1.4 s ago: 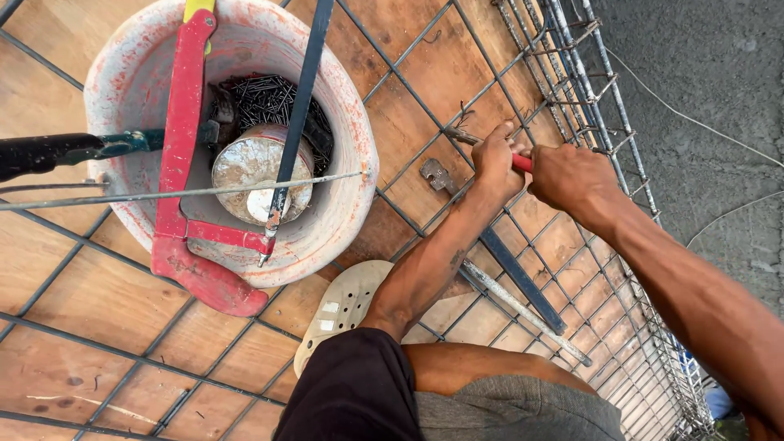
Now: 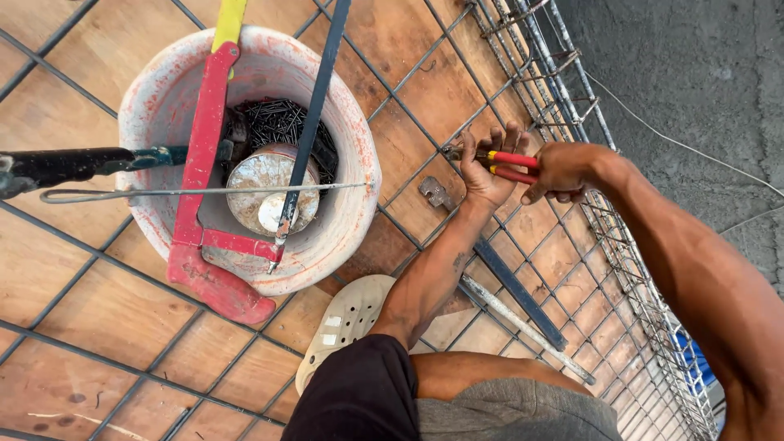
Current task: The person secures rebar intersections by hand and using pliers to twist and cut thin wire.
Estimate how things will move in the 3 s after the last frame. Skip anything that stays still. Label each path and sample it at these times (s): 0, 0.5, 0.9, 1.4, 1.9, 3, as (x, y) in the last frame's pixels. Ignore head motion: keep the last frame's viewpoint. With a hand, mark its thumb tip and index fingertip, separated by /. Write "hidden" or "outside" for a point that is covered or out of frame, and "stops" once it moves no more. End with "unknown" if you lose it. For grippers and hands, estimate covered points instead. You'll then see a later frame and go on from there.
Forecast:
red and yellow handled pliers: (502, 162) (492, 148) (486, 148) (496, 150) (488, 156) (485, 158)
right hand: (523, 202)/(545, 198) (530, 179)/(542, 160) (531, 141)/(521, 123) (532, 175)/(549, 169) (525, 177)/(534, 165) (523, 168)/(526, 159)

